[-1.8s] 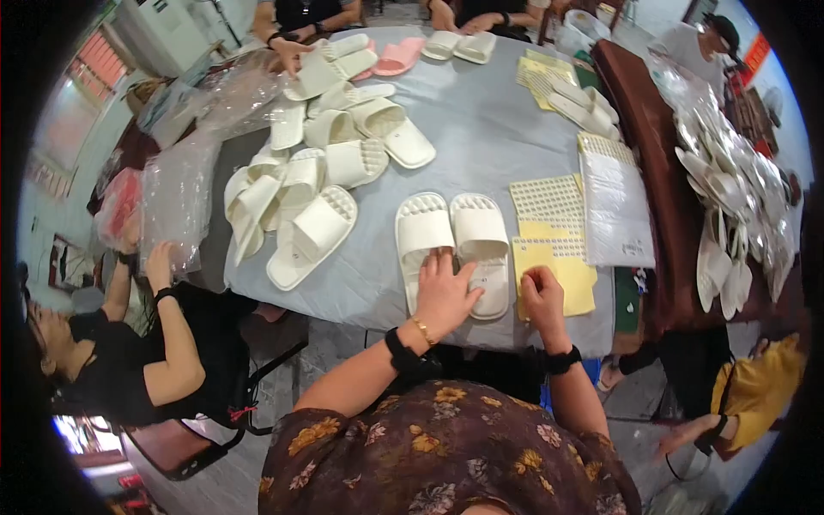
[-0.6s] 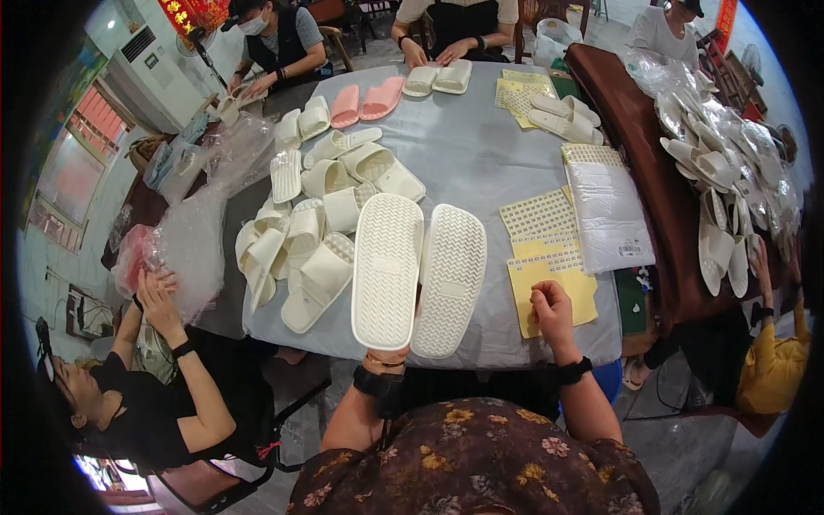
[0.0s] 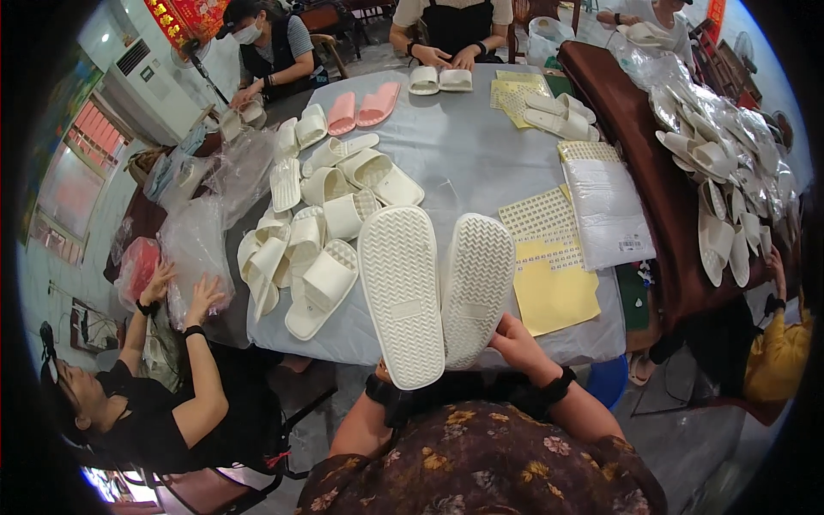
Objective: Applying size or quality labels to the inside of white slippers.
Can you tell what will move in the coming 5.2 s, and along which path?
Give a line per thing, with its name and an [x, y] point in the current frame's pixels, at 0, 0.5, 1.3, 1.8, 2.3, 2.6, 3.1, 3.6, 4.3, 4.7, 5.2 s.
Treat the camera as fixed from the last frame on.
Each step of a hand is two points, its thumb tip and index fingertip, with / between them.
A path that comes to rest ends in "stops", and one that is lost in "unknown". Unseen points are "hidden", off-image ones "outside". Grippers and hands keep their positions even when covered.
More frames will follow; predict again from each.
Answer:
white slipper: [402, 296] [396, 308] [400, 312] [411, 309] [326, 223] [279, 187] [284, 198] stops
white slipper: [475, 290] [472, 289] [466, 294] [468, 298] [359, 227] [315, 203] [314, 191] stops
white slipper: [713, 245] [713, 245] [713, 245] [713, 245] [713, 245] [713, 245] [711, 242] [713, 250] [727, 257] [743, 268] [676, 246]
white slipper: [739, 254] [739, 254] [739, 254] [739, 254] [739, 254] [739, 254] [739, 255] [738, 262] [757, 245] [770, 266] [715, 201]
left hand: [392, 313]/[416, 300] [395, 318]/[420, 311] [391, 322]/[420, 314] [402, 313]/[423, 302] [338, 223]/[339, 210] [300, 205]/[290, 193] [357, 291]/[353, 274] [380, 300]/[380, 284] [402, 315]/[398, 297] [402, 314]/[399, 297] [418, 319]/[414, 301]
right hand: [479, 330]/[472, 312] [492, 328]/[480, 319] [483, 334]/[476, 315] [482, 334]/[483, 317] [486, 333]/[484, 332] [535, 299]/[528, 295] [707, 266]/[723, 278] [724, 277]/[728, 279] [731, 255]/[743, 244] [762, 282]/[768, 277] [732, 255]/[744, 221]

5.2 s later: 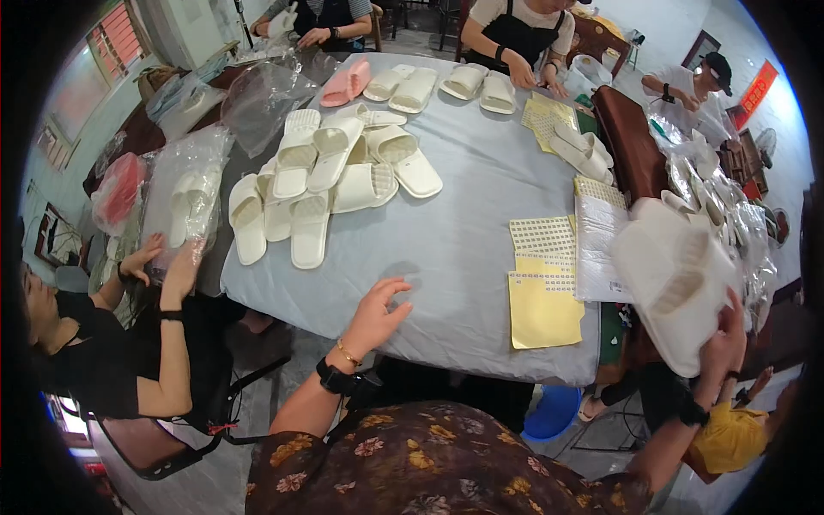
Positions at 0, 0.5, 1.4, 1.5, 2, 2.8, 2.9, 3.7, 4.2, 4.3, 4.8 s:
white slipper: [663, 294] [399, 253] [413, 262] stops
white slipper: [706, 264] [455, 297] [464, 275] stops
left hand: [408, 306]/[408, 287] [386, 320]/[382, 299] [439, 308]/[434, 277] [451, 308]/[450, 274] [453, 311]/[456, 284] [450, 309]/[451, 281] stops
right hand: [709, 314]/[726, 288] [507, 234]/[501, 199] [483, 288]/[500, 256] [480, 299]/[501, 268] [480, 310]/[498, 277] [478, 307]/[494, 274] [478, 306]/[494, 274] [509, 414]/[586, 349] [459, 336]/[459, 333] [458, 334]/[458, 330] [461, 330]/[460, 329]

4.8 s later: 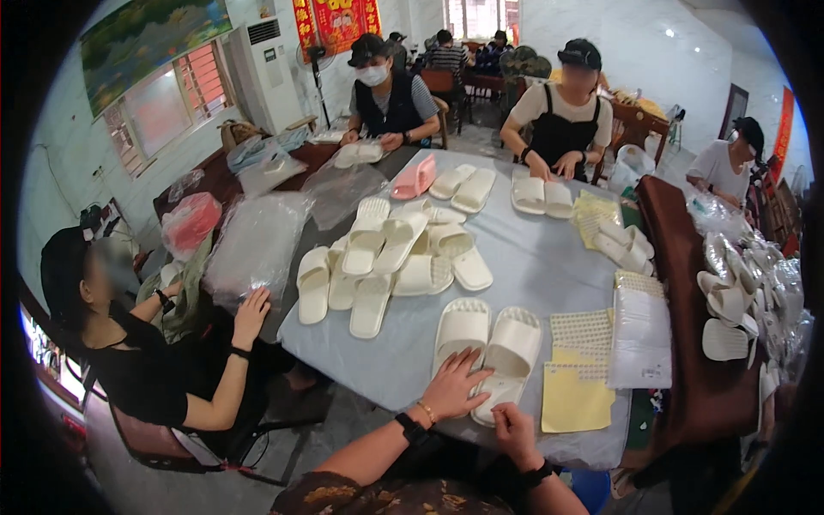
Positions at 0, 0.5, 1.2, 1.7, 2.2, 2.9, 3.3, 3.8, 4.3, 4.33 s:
left hand: [488, 393]/[490, 369] [484, 398]/[488, 374] [486, 400]/[490, 375] [485, 390]/[489, 368] [500, 411]/[506, 386] stops
right hand: [495, 412]/[494, 411] [492, 417]/[493, 415] [495, 415]/[496, 414] [533, 396]/[534, 394] [555, 376]/[557, 372] [555, 377]/[558, 374] [554, 375]/[556, 372] [556, 374]/[560, 371] stops

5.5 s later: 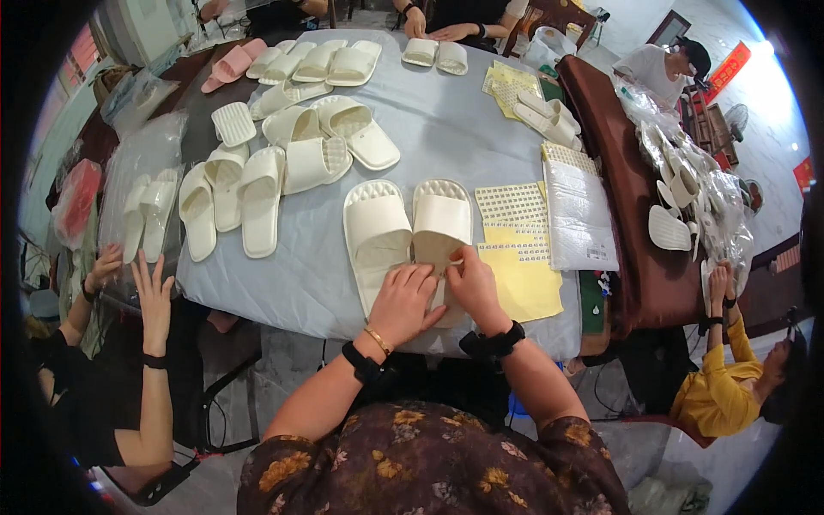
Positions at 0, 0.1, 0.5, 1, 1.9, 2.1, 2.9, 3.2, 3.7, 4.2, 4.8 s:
white slipper: [379, 242] [378, 245] [377, 257] [382, 253] [219, 180] [187, 207] stops
white slipper: [442, 245] [438, 243] [440, 253] [438, 252] [263, 178] [221, 191] stops
white slipper: hidden hidden [699, 310] [699, 310] [699, 310] [699, 310] [661, 286] [666, 299] [409, 300] [391, 280] [406, 288]
white slipper: hidden hidden hidden [696, 303] [696, 303] [696, 303] [677, 282] [678, 288] [455, 257] [446, 267] [446, 269]
small size label: [452, 263] [450, 261] [445, 279] hidden hidden hidden hidden hidden hidden hidden hidden
right hand: [446, 266]/[454, 258] [446, 263]/[452, 256] [467, 270]/[469, 267] [500, 274]/[500, 273] [500, 275]/[497, 273] [539, 266]/[535, 262] [669, 292]/[669, 283] [661, 306]/[663, 293] [434, 301]/[433, 274] [469, 282]/[478, 254] [467, 266]/[464, 241]

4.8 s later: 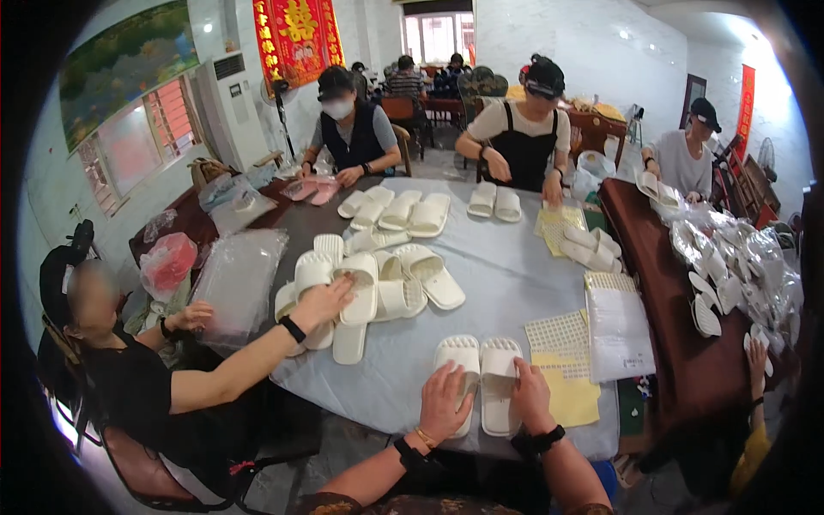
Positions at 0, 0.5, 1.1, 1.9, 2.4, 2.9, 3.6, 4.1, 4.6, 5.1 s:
yellow sticker sheet: [568, 394] [568, 394] [568, 394] [568, 394] [554, 388] [553, 391] [549, 384] stops
left hand: [471, 397]/[461, 371] [478, 411]/[481, 396] [487, 422]/[491, 400] [486, 422]/[497, 404] stops
right hand: [519, 383]/[517, 362] [553, 376]/[549, 360] [549, 373]/[548, 366] [585, 372]/[585, 368] [554, 373]/[555, 355] [553, 384]/[553, 360] [546, 376]/[546, 340] [545, 353]/[543, 351] stops

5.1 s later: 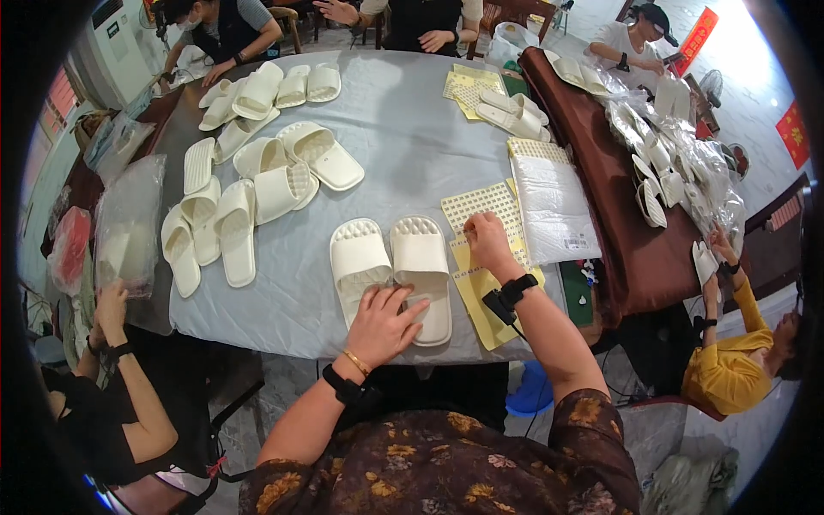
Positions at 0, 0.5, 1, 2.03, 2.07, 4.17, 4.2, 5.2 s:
white slipper: [650, 203] [650, 203] [650, 203] [650, 203] [650, 203] [659, 205] [659, 205] [407, 333]
white slipper: hidden hidden hidden hidden hidden [654, 179] [654, 179] [444, 248]
small size label: hidden [479, 235] [429, 298] [424, 299] [424, 299] hidden hidden hidden
left hand: [417, 325]/[425, 302] [418, 325]/[424, 302] [419, 325]/[415, 295] [406, 321]/[407, 293] [404, 319]/[402, 292] [399, 321]/[390, 296] [399, 321]/[390, 297] [364, 323]/[375, 316]
right hand: [470, 233]/[468, 229] [475, 240]/[478, 232] [435, 309]/[433, 302] [463, 309]/[457, 302] [463, 308]/[457, 301] [628, 213]/[635, 199] [628, 213]/[639, 197] [465, 210]/[452, 205]

